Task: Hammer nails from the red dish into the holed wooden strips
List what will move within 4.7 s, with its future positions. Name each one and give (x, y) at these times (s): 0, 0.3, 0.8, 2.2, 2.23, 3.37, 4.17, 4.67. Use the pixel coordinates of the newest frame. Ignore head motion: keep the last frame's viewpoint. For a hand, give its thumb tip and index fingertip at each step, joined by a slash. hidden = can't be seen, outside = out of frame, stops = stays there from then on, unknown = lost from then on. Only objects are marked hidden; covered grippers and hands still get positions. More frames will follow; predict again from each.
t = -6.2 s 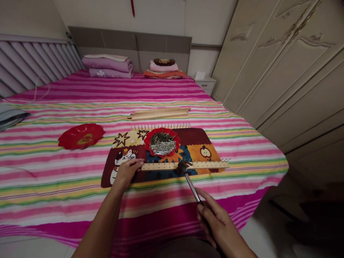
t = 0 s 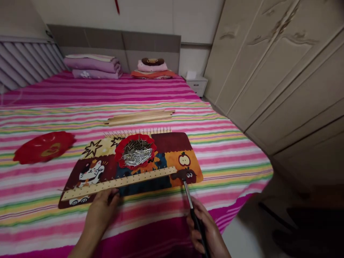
claw hammer with black grip: (191, 205) (189, 198) (189, 198) (197, 201) (197, 202) (199, 190) (201, 196) (208, 203)
small metal nail: hidden hidden hidden hidden hidden hidden (136, 154) (161, 164)
left hand: (118, 193)/(118, 192) (108, 191)/(108, 191) (135, 162)/(136, 163) (173, 167)/(171, 168) (172, 167)/(171, 168) (169, 172)/(171, 169) (136, 154)/(135, 156) (162, 168)/(160, 163)
right hand: (194, 206)/(191, 197) (194, 202)/(189, 195) (194, 201)/(189, 194) (201, 203)/(197, 194) (202, 203)/(197, 194) (203, 200)/(198, 186) (205, 207)/(200, 193) (211, 209)/(205, 195)

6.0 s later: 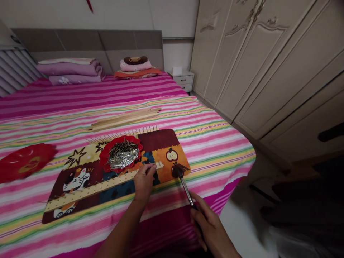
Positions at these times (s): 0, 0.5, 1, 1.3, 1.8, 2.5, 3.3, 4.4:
claw hammer with black grip: (189, 197) (175, 184) (179, 187) (193, 191) (191, 192) (193, 197) (190, 198) (187, 195)
small metal nail: hidden hidden hidden hidden (124, 159) (123, 179) (133, 182) (151, 168)
left hand: (155, 165)/(155, 166) (155, 166)/(157, 168) (156, 168)/(157, 168) (132, 162)/(133, 161) (123, 163)/(124, 165) (121, 187)/(120, 191) (133, 185)/(133, 186) (150, 169)/(151, 169)
right hand: (190, 205)/(188, 191) (178, 192)/(172, 178) (182, 195)/(178, 181) (195, 199)/(193, 187) (193, 200)/(190, 189) (195, 202)/(193, 189) (192, 205)/(190, 192) (190, 201)/(185, 188)

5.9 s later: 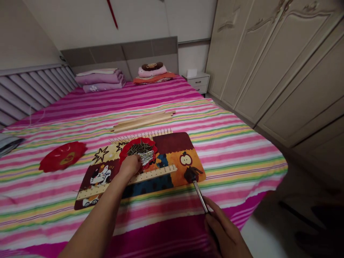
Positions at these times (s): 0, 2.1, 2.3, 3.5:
claw hammer with black grip: (203, 202) (195, 200) (181, 191) (204, 200)
small metal nail: (140, 158) (160, 171) (160, 170) hidden
left hand: (140, 163)/(141, 165) (160, 171)/(160, 174) (160, 172)/(161, 175) (143, 162)/(143, 163)
right hand: (206, 210)/(201, 195) (199, 209)/(193, 194) (186, 200)/(179, 185) (207, 209)/(203, 195)

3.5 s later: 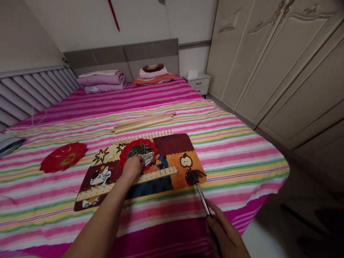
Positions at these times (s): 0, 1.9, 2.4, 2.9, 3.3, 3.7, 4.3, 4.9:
claw hammer with black grip: (204, 203) (204, 206) (202, 206) (184, 198) (168, 191) (196, 198) (202, 201) (202, 201)
small metal nail: (144, 160) (151, 177) (155, 174) (155, 174) (156, 175) (154, 175) hidden hidden
left hand: (143, 163)/(144, 165) (154, 178)/(151, 178) (155, 174)/(154, 174) (155, 175)/(156, 176) (155, 177)/(156, 178) (148, 176)/(149, 175) (142, 166)/(141, 166) (140, 165)/(141, 168)

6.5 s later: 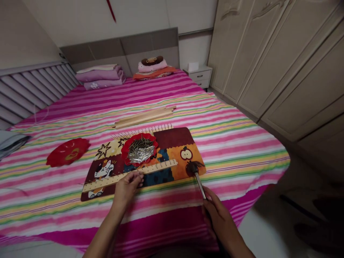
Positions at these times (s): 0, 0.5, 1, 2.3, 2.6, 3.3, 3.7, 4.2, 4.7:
claw hammer with black grip: (202, 191) (202, 191) (184, 189) hidden hidden (175, 194) (178, 194) stops
small metal nail: (142, 173) (149, 168) (152, 168) hidden hidden hidden hidden hidden hidden
small metal nail: hidden hidden hidden hidden (140, 155) (134, 156) (135, 178) (141, 176) (146, 168)
left hand: (144, 175)/(143, 175) (151, 168)/(151, 169) (152, 169)/(153, 170) (142, 158)/(142, 159) (139, 156)/(140, 159) (134, 157)/(134, 159) (131, 184)/(134, 186) (140, 178)/(142, 179) (145, 170)/(147, 170)
right hand: (204, 197)/(201, 187) (202, 197)/(202, 187) (186, 197)/(185, 185) unknown

